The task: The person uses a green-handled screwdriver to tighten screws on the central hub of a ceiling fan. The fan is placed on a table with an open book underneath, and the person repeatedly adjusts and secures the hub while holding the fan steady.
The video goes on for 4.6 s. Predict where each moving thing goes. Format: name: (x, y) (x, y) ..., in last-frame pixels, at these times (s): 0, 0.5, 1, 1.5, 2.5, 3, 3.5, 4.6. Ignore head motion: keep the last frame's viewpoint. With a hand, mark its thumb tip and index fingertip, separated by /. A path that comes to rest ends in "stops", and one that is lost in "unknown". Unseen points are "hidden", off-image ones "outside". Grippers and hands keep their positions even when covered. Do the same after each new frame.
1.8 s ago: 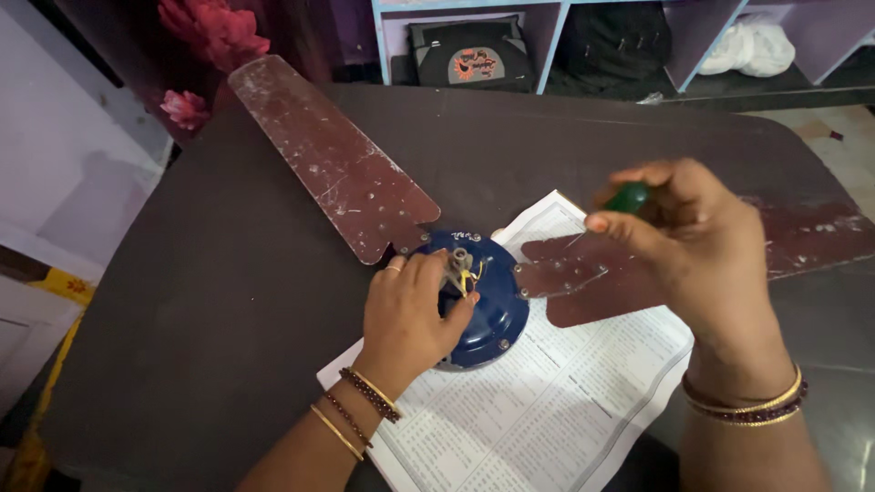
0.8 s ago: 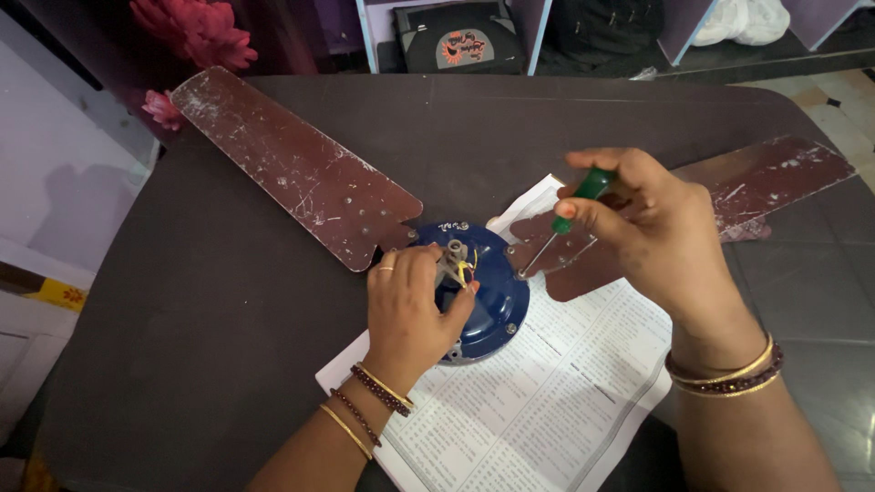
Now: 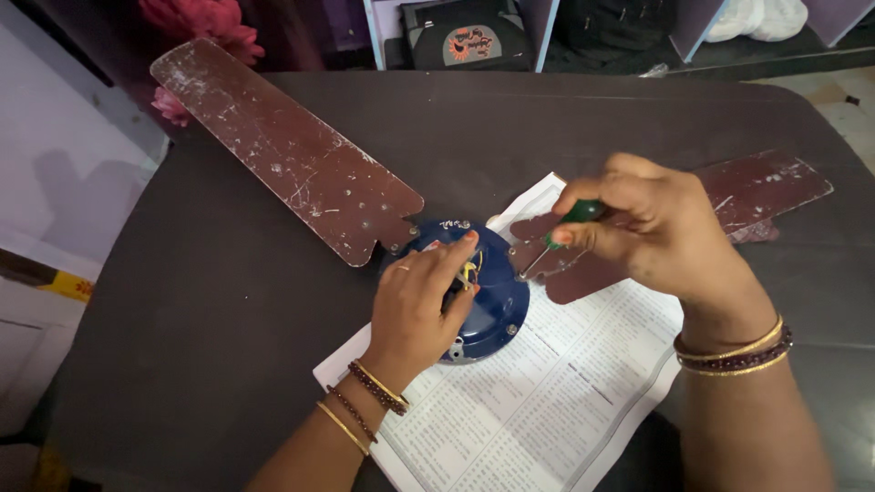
green-handled screwdriver: (562, 234) (550, 225) (540, 242) (561, 219) (535, 232) (528, 218) (535, 212) (536, 209)
left hand: (474, 287)/(472, 236) (474, 287)/(471, 236) (472, 285)/(468, 232) (471, 288)/(464, 232) (546, 218)/(530, 201) (555, 214)/(512, 207) (544, 213)/(531, 190) (552, 210)/(537, 189)
right hand: (561, 239)/(563, 211) (554, 194)/(550, 204) (587, 228)/(587, 268) (549, 195)/(542, 195) (554, 244)/(546, 124) (525, 219)/(533, 176) (535, 235)/(539, 137) (540, 217)/(533, 173)

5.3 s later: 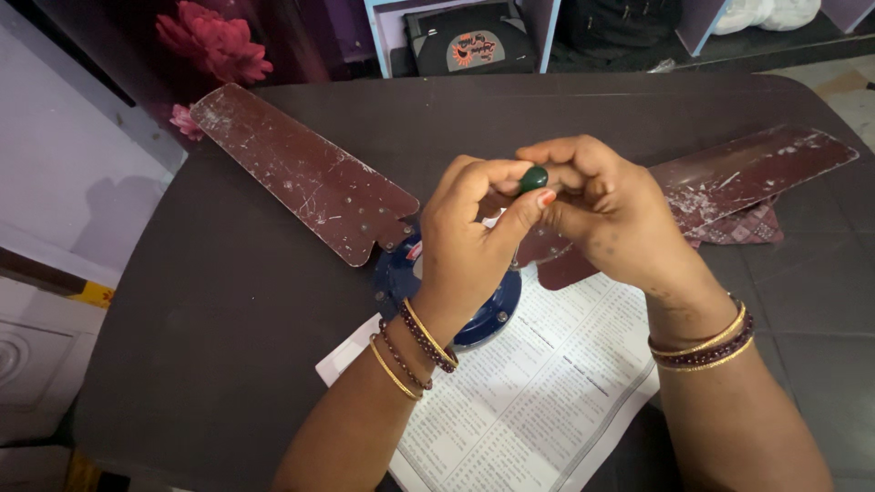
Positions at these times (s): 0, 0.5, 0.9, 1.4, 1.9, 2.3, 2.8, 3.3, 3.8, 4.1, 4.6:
green-handled screwdriver: (530, 194) (532, 193) (525, 194) (536, 200) (533, 199) (534, 197) (536, 201) (529, 201) (540, 201) stops
left hand: (545, 193)/(529, 173) (544, 193)/(528, 172) (545, 196)/(528, 177) (553, 204)/(529, 196) (543, 199)/(530, 174) (548, 198)/(535, 163) (557, 204)/(528, 181) (549, 200)/(523, 185) (561, 203)/(531, 187) (534, 190)/(533, 187) (541, 234)/(530, 205)
right hand: (536, 204)/(527, 159) (537, 202)/(527, 157) (537, 202)/(515, 153) (530, 203)/(533, 158) (544, 221)/(534, 137) (556, 216)/(539, 138) (547, 217)/(544, 164) (547, 218)/(525, 135) (531, 224)/(524, 183) (556, 213)/(523, 162) (533, 206)/(573, 189)

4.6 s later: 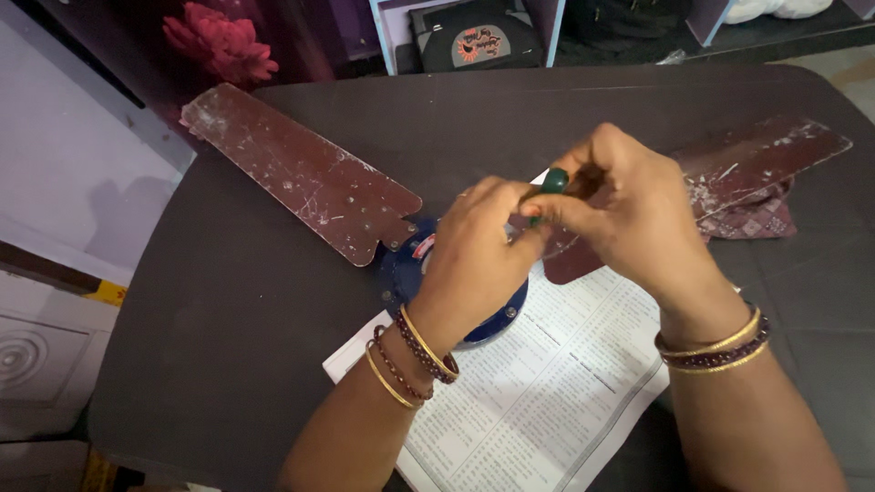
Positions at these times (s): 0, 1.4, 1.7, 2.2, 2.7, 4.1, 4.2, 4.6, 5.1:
green-handled screwdriver: (543, 204) (536, 218) (542, 215) (535, 220) (530, 216) (538, 206) (540, 210) (548, 205) (546, 200)
left hand: (542, 230)/(531, 202) (561, 231)/(539, 215) (556, 235)/(544, 204) (546, 235)/(542, 225) (547, 229)/(534, 215) (529, 233)/(522, 204) (506, 260)/(504, 213) (490, 243)/(482, 251) (492, 234)/(480, 241)
right hand: (534, 202)/(574, 185) (551, 220)/(531, 187) (536, 195)/(576, 191) (544, 216)/(534, 185) (539, 208)/(528, 164) (539, 177)/(544, 149) (546, 181)/(535, 156) (558, 171)/(544, 152) (545, 168)/(554, 142)

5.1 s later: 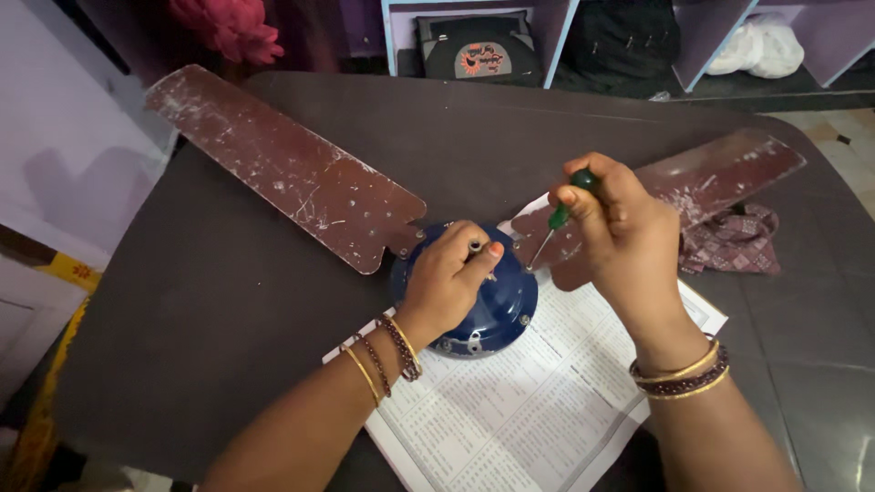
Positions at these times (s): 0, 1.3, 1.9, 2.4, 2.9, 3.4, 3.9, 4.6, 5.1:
green-handled screwdriver: (559, 219) (617, 292) (632, 294) (554, 317) (555, 308) (582, 284) (578, 300) (619, 312) (621, 317)
left hand: (500, 247)/(486, 253) (387, 280)/(393, 226) (490, 371)/(514, 323) (477, 366)/(475, 292) (488, 371)/(481, 287) (487, 367)/(482, 284) stops
right hand: (562, 188)/(572, 164) (574, 289)/(571, 278) (578, 306)/(583, 289) (522, 330)/(503, 312) (527, 320)/(511, 303) (548, 292)/(540, 279) (524, 309)/(518, 296) (513, 325)/(528, 316) (510, 325)/(524, 315)

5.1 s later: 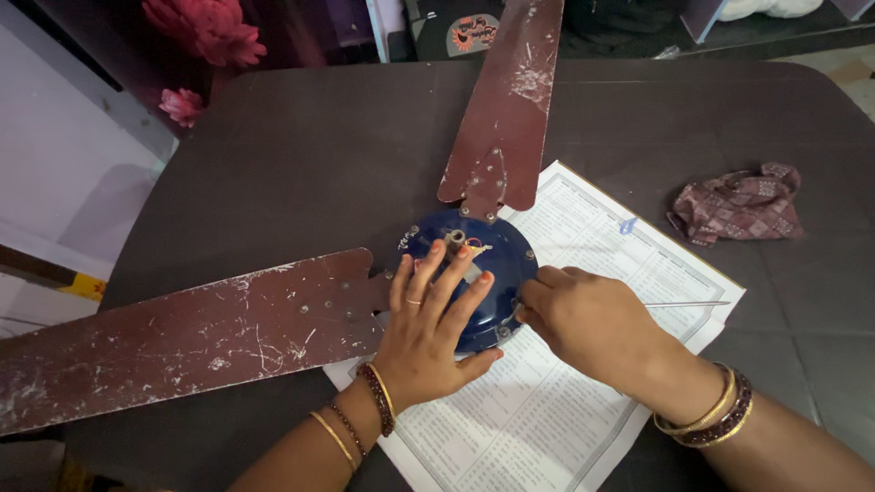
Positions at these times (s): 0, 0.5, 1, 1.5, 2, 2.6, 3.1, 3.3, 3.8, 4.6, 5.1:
green-handled screwdriver: (636, 303) (726, 204) (592, 272) (582, 264) (569, 262) (550, 258) (552, 251) (551, 248) (550, 235) (564, 238) (676, 201)
right hand: (520, 318)/(534, 306) (757, 189)/(758, 126) (649, 200)/(648, 252) (648, 194)/(638, 242) (614, 220)/(613, 234) (541, 257)/(527, 193) (555, 242)/(569, 173) (562, 240)/(578, 189) (534, 253)/(543, 198) (562, 238)/(576, 190) (716, 179)/(765, 126)

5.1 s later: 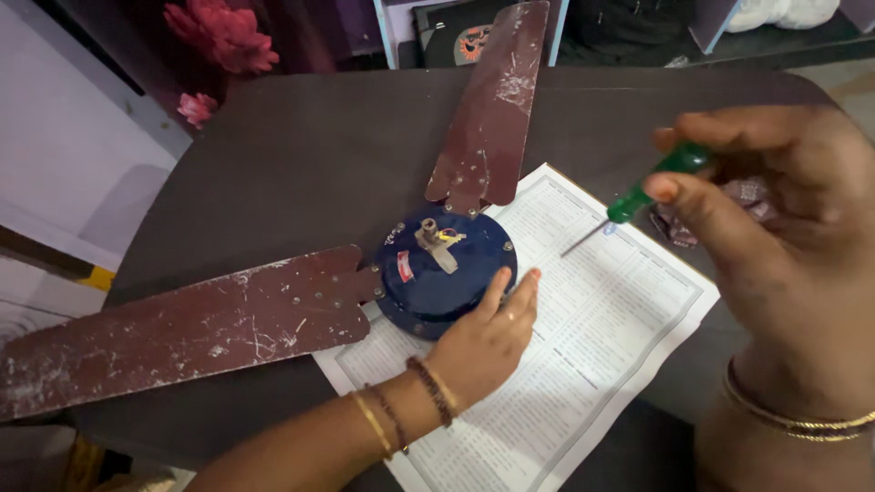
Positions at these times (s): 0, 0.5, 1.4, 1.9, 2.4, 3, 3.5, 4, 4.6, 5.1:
green-handled screwdriver: (632, 202) (645, 204) (576, 226) (572, 230) (532, 252) (523, 254) (510, 260) (511, 271) (647, 221) (536, 243)
small metal screw: hidden hidden hidden hidden (509, 308) (506, 310) (498, 304) (503, 340) (504, 333) (504, 328)
left hand: (517, 339)/(521, 305) (492, 301)/(489, 292) (503, 319)/(511, 294) (496, 316)/(519, 287) (499, 308)/(515, 265) (505, 322)/(504, 281) (488, 291)/(497, 249) (502, 298)/(508, 274) (548, 375)/(551, 352) (523, 368)/(526, 353)
right hand: (666, 181)/(710, 131) (684, 160)/(716, 115) (577, 198)/(597, 163) (575, 205)/(593, 163) (536, 233)/(554, 184) (523, 240)/(536, 192) (504, 256)/(522, 215) (513, 265)/(495, 228) (633, 191)/(677, 155) (526, 234)/(528, 204)

